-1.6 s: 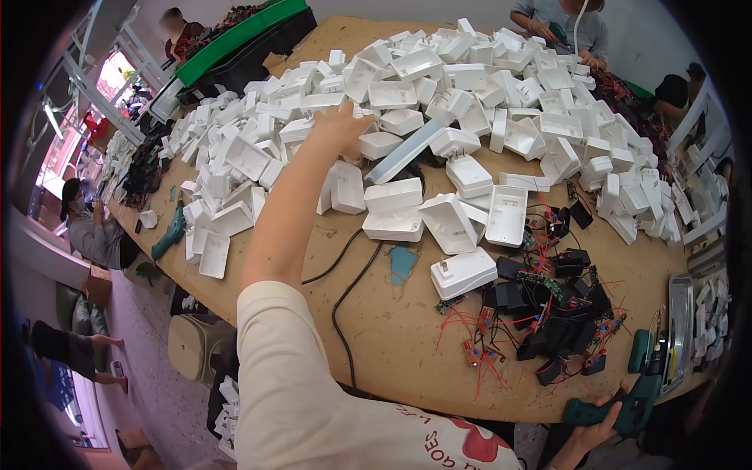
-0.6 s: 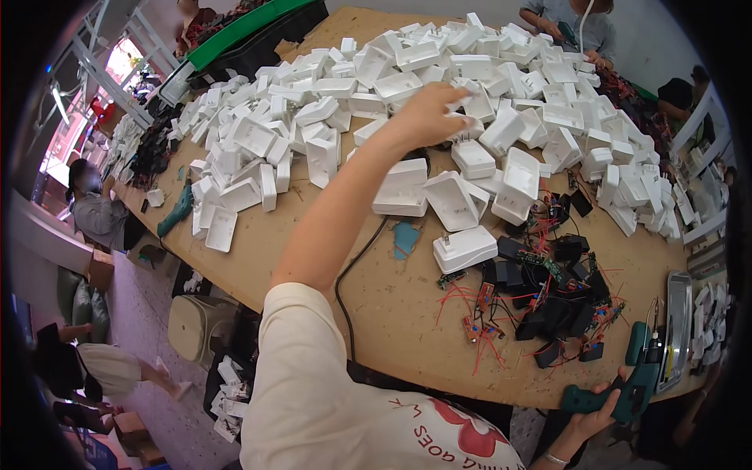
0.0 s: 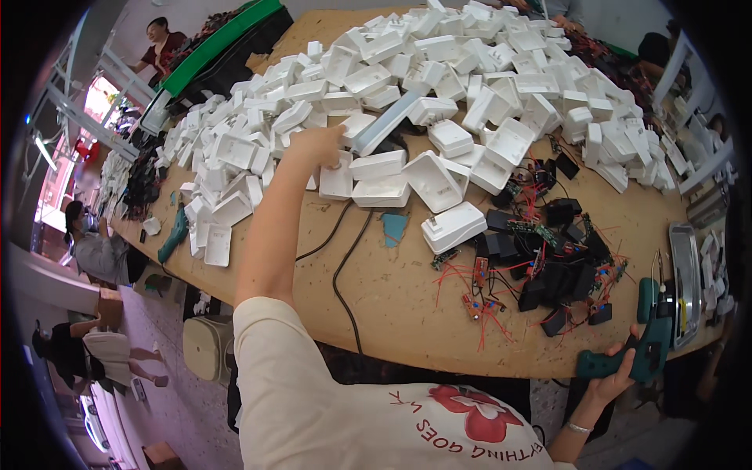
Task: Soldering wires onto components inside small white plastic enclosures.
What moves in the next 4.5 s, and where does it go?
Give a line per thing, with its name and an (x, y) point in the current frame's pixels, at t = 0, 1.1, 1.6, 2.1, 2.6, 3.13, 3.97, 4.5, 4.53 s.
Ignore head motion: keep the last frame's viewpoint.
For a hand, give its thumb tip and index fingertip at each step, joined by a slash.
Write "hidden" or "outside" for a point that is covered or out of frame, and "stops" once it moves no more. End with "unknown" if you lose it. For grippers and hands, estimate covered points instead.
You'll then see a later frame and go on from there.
white plastic enclosure: (336, 176) (486, 128) (489, 132) (489, 132) (489, 132) hidden hidden hidden hidden
bunch of white plastic enclosures: hidden (288, 132) (300, 120) (308, 128) (299, 133) (478, 125) (469, 141) stops
bunch of white plastic enclosures: hidden hidden hidden hidden (341, 105) (341, 105) (378, 84) (362, 91) (360, 91)
white plastic enclosure: hidden (302, 158) (303, 172) (303, 185) (304, 197) (281, 163) stops
left hand: (331, 162)/(341, 134) (476, 162)/(467, 119) (329, 135)/(317, 103) (317, 152)/(319, 140) (305, 161)/(299, 149) (468, 173)/(473, 144) (403, 90)/(388, 45) (370, 117)/(364, 82) (366, 119)/(360, 84)
right hand: (634, 349)/(642, 331) (635, 345)/(644, 327) (637, 342)/(637, 334) (633, 343)/(640, 331) (634, 344)/(641, 326) (634, 345)/(641, 327) (621, 354)/(629, 346) (623, 347)/(635, 334) (622, 347)/(634, 333)

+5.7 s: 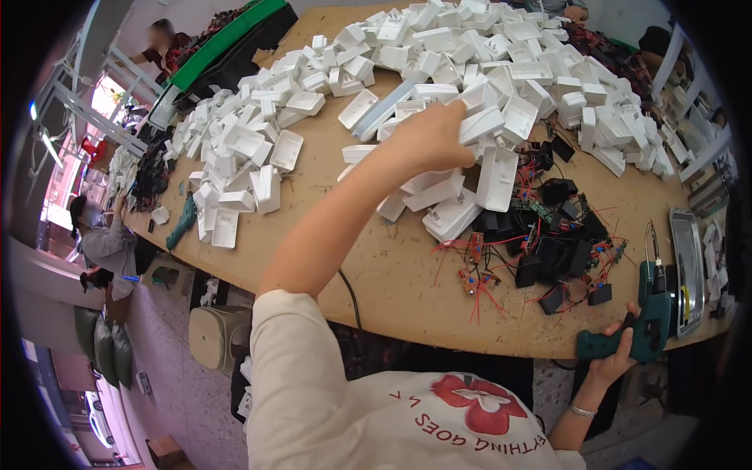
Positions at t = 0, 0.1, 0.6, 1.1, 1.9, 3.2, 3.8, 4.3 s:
green soldering gun: (649, 329) (650, 330) (651, 328) (653, 336) (636, 396) (621, 371) (605, 362) (600, 360)
white plastic enclosure: (358, 109) (358, 109) (358, 109) (340, 100) (552, 332) (535, 321) stops
bunch of white plastic enclosures: (475, 126) (482, 124) (444, 133) (444, 133) (444, 133) hidden hidden hidden
circuit board with red wires and black box: hidden hidden hidden (477, 277) (477, 277) (493, 218) (438, 202) (375, 205)
green circuit board with red wires and black box: hidden hidden hidden hidden hidden (500, 240) (463, 251) (461, 243)
left hand: (468, 156)/(458, 112) (474, 157)/(458, 118) (372, 81)/(367, 74) (330, 91)/(318, 81) (539, 326)/(555, 316) (463, 197)/(467, 188) (417, 138)/(415, 125) (349, 119)/(351, 106)
right hand: (630, 328)/(640, 308) (631, 328)/(639, 309) (633, 328)/(640, 308) (632, 337)/(645, 316) (615, 399)/(637, 370) (599, 387)/(616, 348) (586, 377)/(601, 337) (582, 373)/(594, 333)

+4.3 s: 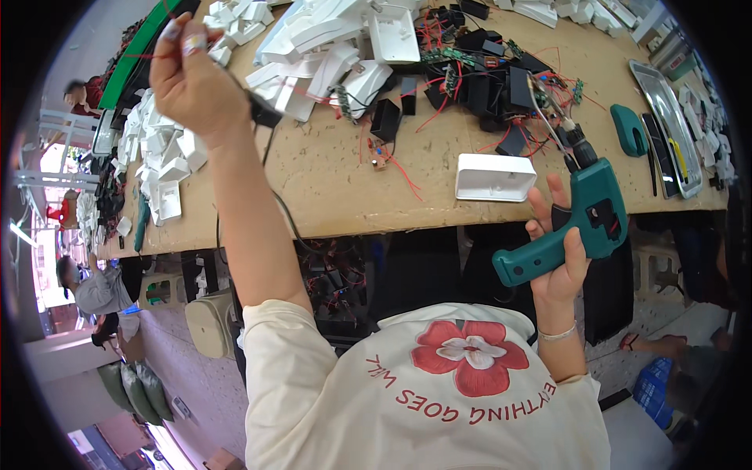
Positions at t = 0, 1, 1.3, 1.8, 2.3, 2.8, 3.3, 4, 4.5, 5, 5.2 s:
green soldering gun: (595, 209) (576, 216) (587, 229) (578, 213) (607, 272) (582, 307) (586, 303) (599, 242) (583, 317) (580, 311) (580, 311)
circuit board with red wires and black box: (244, 94) (459, 196) (471, 195) (479, 214) (493, 214) (503, 200) (488, 204) hidden hidden hidden hidden
left hand: (190, 32)/(189, 22) (470, 193)/(476, 184) (483, 203)/(484, 192) (486, 209)/(492, 197) (483, 196)/(490, 183) (489, 183)/(493, 177) (489, 177)/(493, 172) (503, 180)/(504, 175) stops
right hand: (577, 228)/(576, 180) (559, 234)/(558, 185) (570, 250)/(567, 192) (562, 233)/(561, 182) (581, 297)/(589, 244) (550, 330)/(565, 285) (554, 328)/(565, 281) (579, 270)/(580, 213) (553, 337)/(566, 297) (545, 334)/(562, 294) (544, 335)/(561, 294)

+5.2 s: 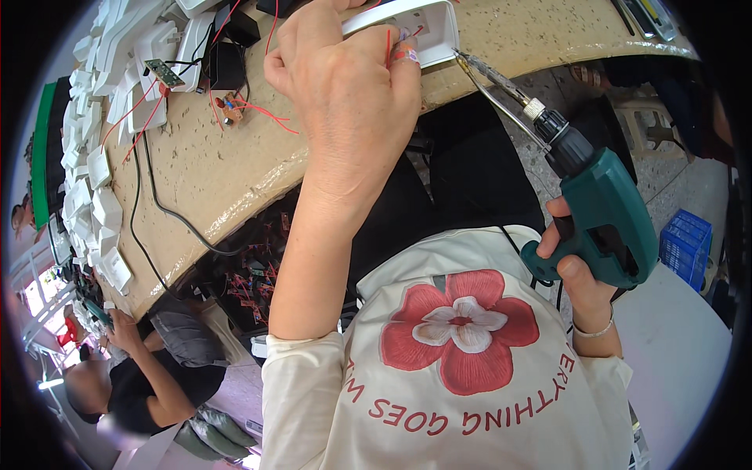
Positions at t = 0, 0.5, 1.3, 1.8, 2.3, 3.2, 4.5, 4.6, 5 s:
green soldering gun: (605, 215) (604, 208) (598, 199) (601, 200) (612, 222) (593, 213) (580, 184) (578, 182) (584, 178)
white plastic enclosure: (403, 36) (406, 36) (409, 38) (410, 35) (379, 57) stops
left hand: (407, 51)/(399, 42) (409, 54)/(402, 45) (410, 52)/(403, 49) (408, 49)/(400, 41) (365, 72)/(349, 61) (382, 72)/(371, 66) (383, 74)/(376, 76) stops
right hand: (562, 264)/(569, 193) (565, 259)/(570, 179) (555, 246)/(561, 173) (557, 249)/(563, 169) (565, 279)/(567, 196) (548, 274)/(557, 187) (529, 247)/(551, 170) (529, 245)/(553, 171) (531, 248)/(553, 200)

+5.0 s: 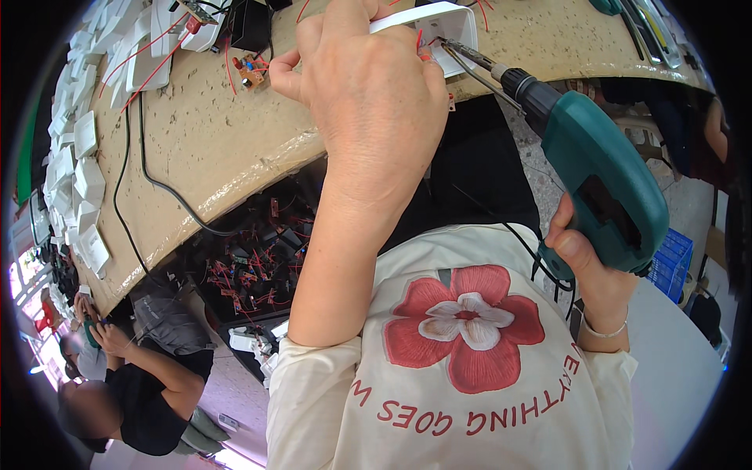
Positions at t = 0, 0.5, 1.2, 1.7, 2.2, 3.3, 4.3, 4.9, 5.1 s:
green soldering gun: (600, 176) (602, 178) (603, 179) (604, 178) (603, 175) (617, 203) (555, 24) (537, 13) (557, 22)
white plastic enclosure: (425, 42) (427, 41) (425, 42) (426, 41) (425, 42) (422, 42) (421, 24) (427, 22) (422, 32)
circuit board with red wires and black box: (451, 102) (453, 103) (453, 104) (453, 104) (452, 104) (451, 104) hidden (439, 100) (436, 97)
left hand: (424, 55)/(417, 53) (424, 56)/(416, 55) (424, 57)/(416, 51) (426, 56)/(418, 50) (425, 55)/(417, 53) (422, 56)/(413, 52) (415, 57)/(408, 46) (416, 66)/(413, 48) (406, 59)/(400, 44)
right hand: (551, 237)/(571, 194) (547, 242)/(571, 186) (558, 245)/(586, 154) (564, 243)/(586, 152) (555, 240)/(582, 163) (577, 265)/(586, 170) (615, 56)/(476, 3) (585, 30)/outside (598, 46)/(499, 4)

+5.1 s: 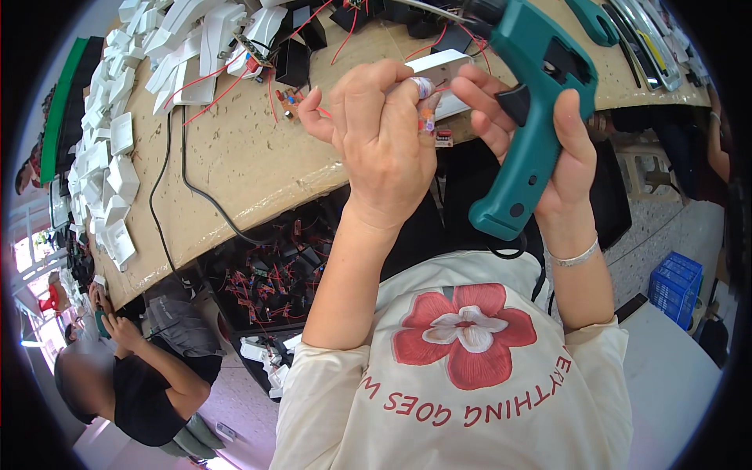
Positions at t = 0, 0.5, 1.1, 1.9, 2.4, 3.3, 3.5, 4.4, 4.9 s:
green soldering gun: (543, 68) (573, 116) (546, 83) (613, 219) (590, 207) (580, 188) (579, 187) (580, 191) (582, 195)
left hand: (420, 105)/(415, 93) (424, 105)/(419, 91) (439, 120)/(436, 109) (415, 94)/(418, 78) (426, 95)/(425, 79) (435, 78)/(433, 68) (447, 74)/(441, 73) (421, 94)/(423, 77) (425, 97)/(429, 77)
right hand: (576, 87)/(497, 55) (595, 148)/(528, 84) (574, 109)/(496, 71) (594, 276)/(579, 193) (560, 263)/(561, 191) (545, 237)/(547, 191) (544, 234)/(548, 194) (538, 248)/(558, 186) (542, 251)/(562, 179)

